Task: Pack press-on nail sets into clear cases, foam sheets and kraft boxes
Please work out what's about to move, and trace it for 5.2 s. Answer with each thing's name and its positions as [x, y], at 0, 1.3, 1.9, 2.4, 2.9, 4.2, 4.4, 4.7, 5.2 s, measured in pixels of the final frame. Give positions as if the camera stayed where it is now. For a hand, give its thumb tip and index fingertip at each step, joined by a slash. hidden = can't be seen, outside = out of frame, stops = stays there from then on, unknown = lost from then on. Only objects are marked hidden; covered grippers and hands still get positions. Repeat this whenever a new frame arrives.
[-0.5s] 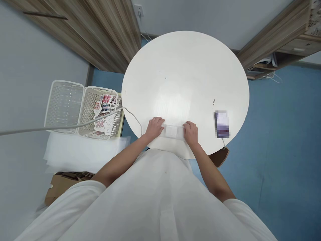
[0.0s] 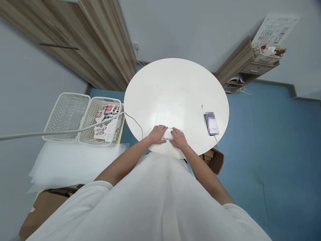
white foam-wrapped nail case: [169, 134] [167, 131] [169, 132] [169, 131] [167, 127] [167, 130] [167, 131] [167, 129] [166, 128]
left hand: [166, 140]/[169, 129] [156, 130]/[154, 130] [166, 139]/[166, 128] [167, 135]/[166, 131] [157, 124]/[154, 128] [167, 146]/[170, 134] [167, 147]/[170, 136] [169, 147]/[172, 136] [168, 145]/[172, 139]
right hand: [171, 141]/[170, 133] [180, 133]/[180, 134] [173, 140]/[174, 131] [172, 136]/[173, 132] [176, 128]/[178, 130] [174, 136]/[179, 131] [177, 136]/[179, 134] [177, 133]/[177, 133] [174, 137]/[173, 131]

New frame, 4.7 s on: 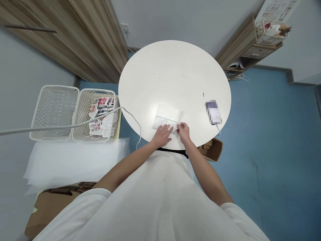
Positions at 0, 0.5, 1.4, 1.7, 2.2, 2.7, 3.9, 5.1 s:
left hand: [171, 138]/[173, 128] [169, 137]/[174, 130] [161, 132]/[155, 122] [164, 129]/[162, 128] [171, 132]/[172, 133] [167, 129]/[167, 123] [166, 134]/[167, 125] [166, 126]/[161, 120]
right hand: [178, 124]/[178, 124] [176, 128]/[173, 122] [170, 131]/[170, 121] [169, 132]/[170, 122] [173, 130]/[171, 123] [172, 128]/[172, 122] [169, 131]/[169, 129] [174, 131]/[175, 124]

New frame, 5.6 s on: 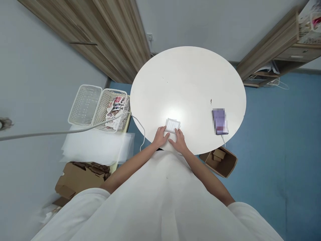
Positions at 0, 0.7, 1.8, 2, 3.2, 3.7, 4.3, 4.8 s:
white foam-wrapped nail case: [173, 126] [145, 108] [139, 101] stops
brown kraft mailer box: [78, 182] [78, 182] [78, 182] [78, 182] [78, 182] [94, 175] [97, 173] [92, 175]
left hand: [168, 134]/[167, 127] [144, 120]/[142, 112] [139, 115]/[136, 106] [139, 116]/[134, 107] [116, 166]/[116, 160] [102, 192]/[98, 189] [102, 194]/[102, 189] [87, 201]/[93, 196]
right hand: [169, 140]/[175, 129] [145, 120]/[151, 110] [139, 115]/[147, 104] [140, 117]/[149, 106] [120, 161]/[119, 160] [107, 180]/[101, 177] [104, 180]/[98, 175] [100, 188]/[99, 178]

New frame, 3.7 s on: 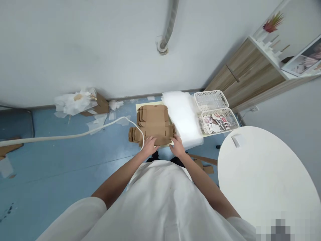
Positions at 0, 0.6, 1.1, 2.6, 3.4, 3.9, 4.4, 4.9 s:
brown kraft mailer box: [156, 125] [156, 126] [155, 124] [191, 131] [239, 178] [245, 181] [236, 176] [235, 176]
left hand: [159, 145]/[158, 139] [152, 143]/[153, 139] [150, 137]/[152, 138] [176, 134]/[179, 130] [237, 165]/[236, 162] [234, 178]/[242, 173] [227, 181]/[235, 180] [235, 186]/[248, 178]
right hand: [171, 145]/[170, 138] [168, 142]/[169, 134] [163, 142]/[166, 135] [211, 153]/[209, 148] [256, 212]/[248, 208] [252, 215]/[257, 221] [274, 198]/[262, 194] [264, 195]/[261, 198]

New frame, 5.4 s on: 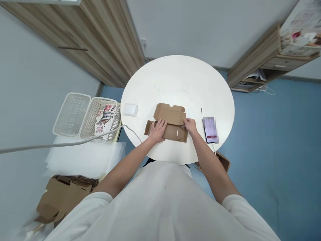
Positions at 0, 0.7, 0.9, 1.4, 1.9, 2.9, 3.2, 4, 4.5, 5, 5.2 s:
brown kraft mailer box: [169, 124] [167, 132] [166, 131] [167, 131] [164, 134] [163, 135] [162, 136] [164, 133] [163, 133] [166, 134] [168, 133]
left hand: [164, 140]/[167, 122] [158, 145]/[164, 132] [147, 142]/[142, 128] [147, 139]/[148, 137] [154, 145]/[151, 139] [151, 141]/[149, 137] [149, 154]/[151, 132] [152, 152]/[154, 130] [153, 153]/[155, 131] [156, 154]/[157, 132] [158, 153]/[159, 131]
right hand: [184, 119]/[182, 124] [168, 149]/[172, 129] stops

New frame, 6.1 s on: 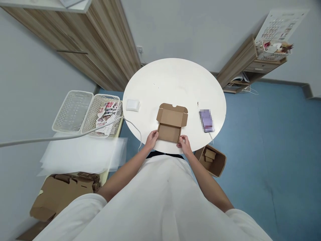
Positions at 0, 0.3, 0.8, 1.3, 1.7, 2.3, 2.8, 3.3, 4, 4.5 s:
white foam-wrapped nail case: [132, 105] [132, 105] [132, 105] [132, 105] [132, 105] [133, 106] [141, 107] [169, 114] [176, 122] [176, 122]
brown kraft mailer box: [171, 124] [175, 119] [178, 113] stops
left hand: [157, 132]/[159, 131] [160, 127]/[162, 126] [163, 122]/[167, 122] [159, 127]/[157, 125] [138, 123]/[133, 120] [133, 110]/[129, 104] [138, 113]/[137, 107] [165, 122]/[163, 112] [174, 131]/[174, 127] [167, 122]/[166, 119]
right hand: [181, 137]/[181, 137] [185, 132]/[184, 133] [188, 127]/[187, 127] [183, 138]/[190, 130] [155, 132]/[156, 124] [142, 108]/[144, 107] [146, 111]/[148, 106] [173, 118]/[176, 112] [179, 126]/[178, 124] [192, 123]/[189, 121]

